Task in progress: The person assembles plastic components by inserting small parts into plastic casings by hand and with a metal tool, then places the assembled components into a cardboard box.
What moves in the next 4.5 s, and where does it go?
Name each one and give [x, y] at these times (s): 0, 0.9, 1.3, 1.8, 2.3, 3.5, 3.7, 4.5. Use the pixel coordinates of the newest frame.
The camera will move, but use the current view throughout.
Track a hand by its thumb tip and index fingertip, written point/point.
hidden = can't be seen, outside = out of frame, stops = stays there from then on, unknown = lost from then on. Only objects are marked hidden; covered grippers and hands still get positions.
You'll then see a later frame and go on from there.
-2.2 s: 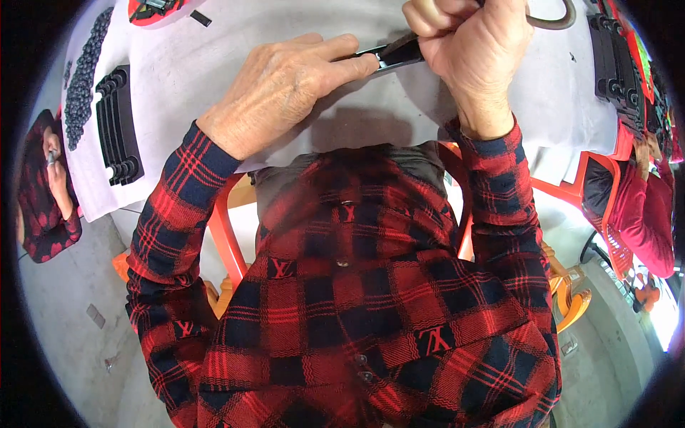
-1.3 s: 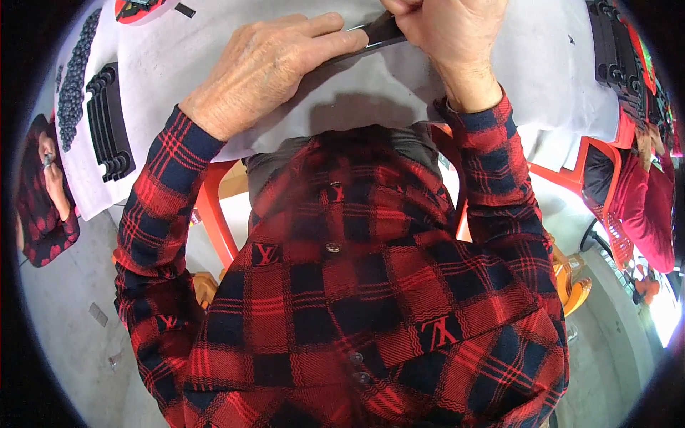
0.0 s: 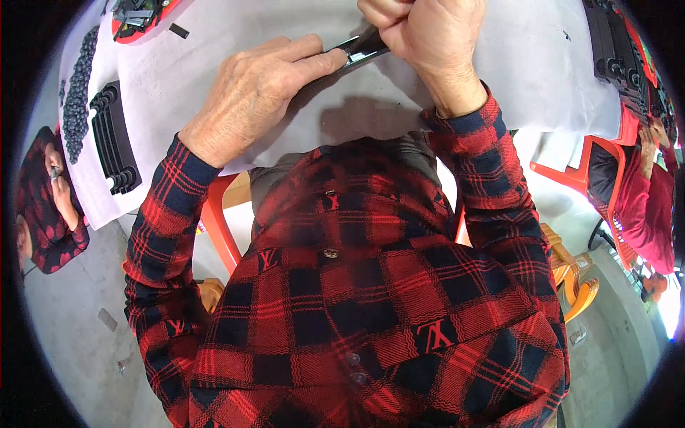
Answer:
black plastic casing: [345, 56] [343, 57] [345, 51] [341, 54] [332, 61] [314, 75] [314, 73] [319, 73]
metal rod tool with loop handle: [370, 40] [369, 40] [388, 21] hidden hidden outside stops
left hand: [309, 77]/[338, 55] [305, 71]/[339, 52] [290, 68]/[334, 48] [291, 77]/[336, 57] [291, 94]/[300, 57] [296, 98]/[287, 64] [292, 92]/[291, 67] [306, 97]/[312, 72]

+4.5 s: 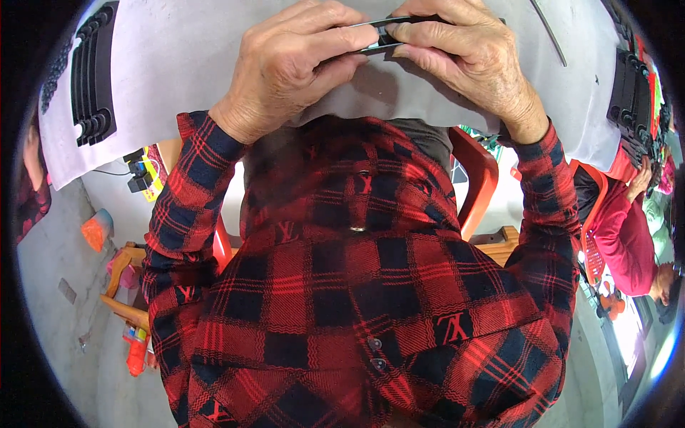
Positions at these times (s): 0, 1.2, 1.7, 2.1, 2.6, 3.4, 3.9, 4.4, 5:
black plastic casing: [383, 36] [385, 34] [382, 36] [376, 28] [349, 36] [338, 30] [362, 38] [372, 32] [370, 48]
left hand: [350, 58]/[374, 33] [354, 53]/[373, 35] [354, 60]/[374, 39] [350, 55]/[366, 33] [333, 53]/[346, 34] [320, 45]/[333, 25] [347, 62]/[354, 42] [356, 60]/[365, 39] [348, 62]/[357, 46]
right hand: [401, 53]/[402, 35] [403, 26]/[409, 26] [398, 24]/[411, 25] [381, 25]/[394, 22] [349, 23]/[349, 19] [339, 23]/[337, 17] [364, 33]/[371, 24] [377, 32]/[385, 22] [366, 42]/[376, 33]

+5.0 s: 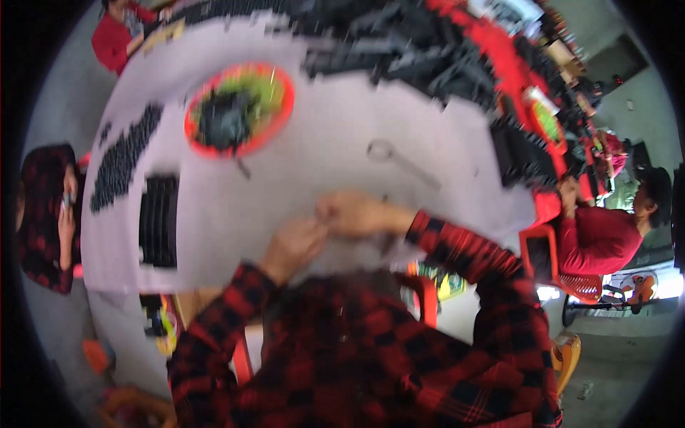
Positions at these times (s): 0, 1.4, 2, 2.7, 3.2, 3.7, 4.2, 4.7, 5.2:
black plastic casing: [330, 230] [340, 223] [321, 223] [321, 221] [317, 224] [330, 222] stops
left hand: [319, 241]/[322, 231] [316, 236]/[316, 229] [316, 233]/[310, 216] [316, 232]/[308, 212] [315, 231]/[311, 209] [320, 229]/[325, 222] stops
right hand: [327, 227]/[331, 220] [370, 225]/[366, 209] [339, 242]/[325, 224] [335, 236]/[334, 226] [332, 237]/[330, 224] [347, 235]/[342, 221] [342, 231]/[339, 225] [341, 229]/[339, 223] [344, 234]/[339, 227]

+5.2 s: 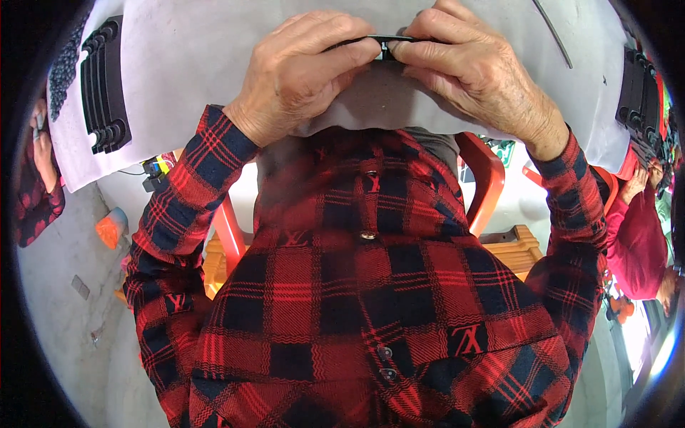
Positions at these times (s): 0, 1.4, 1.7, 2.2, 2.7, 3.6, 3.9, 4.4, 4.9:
black plastic casing: [384, 49] [386, 49] [389, 50] [412, 45] [425, 50] [407, 47] [412, 30] [426, 35] [426, 33]
left hand: [345, 66]/[373, 47] [345, 64]/[375, 48] [355, 61]/[379, 44] [361, 60]/[377, 39] [383, 58]/[412, 48] [379, 62]/[402, 50] [379, 46]/[411, 35] [376, 45]/[420, 34] [387, 44]/[415, 33]
right hand: [406, 71]/[400, 57] [413, 75]/[402, 57] [408, 74]/[402, 57] [445, 74]/[451, 38] [439, 70]/[444, 53] [424, 66]/[421, 59] [432, 54]/[428, 45] [429, 55]/[440, 42] [428, 53]/[440, 43]

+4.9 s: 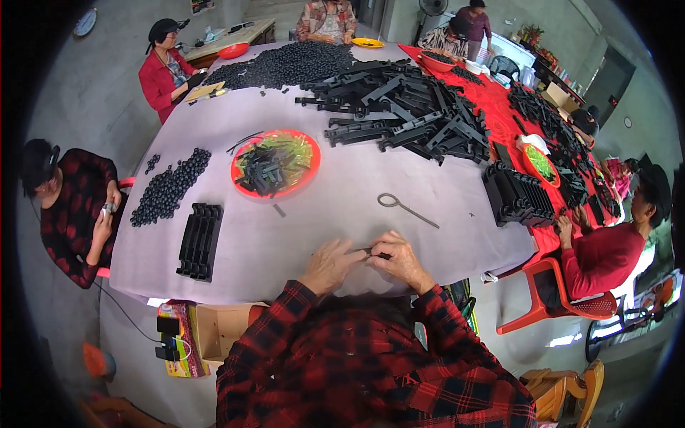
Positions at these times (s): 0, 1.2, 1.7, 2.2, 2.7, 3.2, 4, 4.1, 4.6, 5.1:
black plastic casing: [366, 253] [359, 253] [362, 252] [359, 254] [347, 257] [350, 251] [345, 257] [346, 255] [322, 249] [223, 240]
left hand: [350, 263]/[361, 254] [350, 266]/[361, 254] [351, 265]/[362, 253] [348, 266]/[360, 255] [329, 266]/[336, 249] [335, 262]/[334, 243] [336, 268]/[337, 250] [337, 265]/[337, 247] [308, 266]/[299, 250] [226, 256]/[212, 251]
right hand: [370, 262]/[374, 256] [367, 262]/[368, 254] [364, 264]/[368, 253] [363, 266]/[365, 255] [358, 268]/[363, 257] [366, 266]/[364, 249] [364, 267]/[352, 256] [364, 266]/[352, 255] [384, 231]/[383, 227] [367, 253]/[366, 250]

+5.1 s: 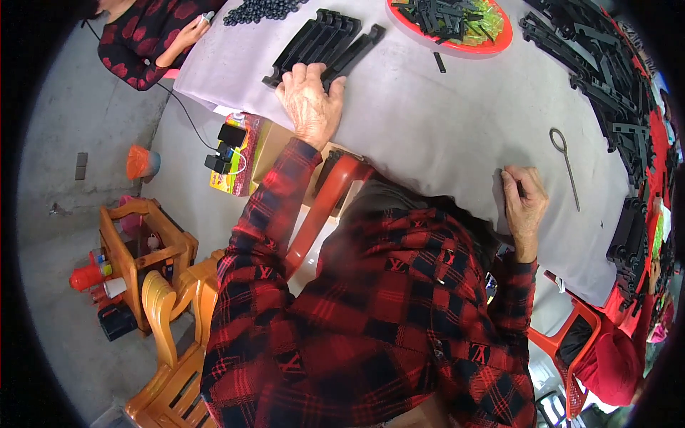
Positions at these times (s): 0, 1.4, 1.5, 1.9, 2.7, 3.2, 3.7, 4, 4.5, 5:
stack of black plastic casings: [316, 45] [316, 45] [316, 45] [326, 52] [326, 71] [237, 128] [279, 153] [297, 160] [301, 190] [298, 196]
left hand: [341, 81]/[324, 69] [263, 58]/[238, 66] [264, 52]/[233, 58] [330, 58]/[307, 33] [336, 56]/[314, 42] [243, 96]/[218, 82] [295, 159]/[262, 156] [311, 171]/[284, 162] [314, 174]/[299, 168] [327, 177]/[314, 172]
right hand: [507, 175]/[510, 172] [505, 178]/[507, 173] [505, 179]/[507, 173] [504, 180]/[507, 174] [505, 178]/[507, 173] [516, 180]/[516, 175] [527, 190]/[529, 182] [528, 199]/[540, 188] [539, 211]/[559, 199] [535, 210]/[558, 197]

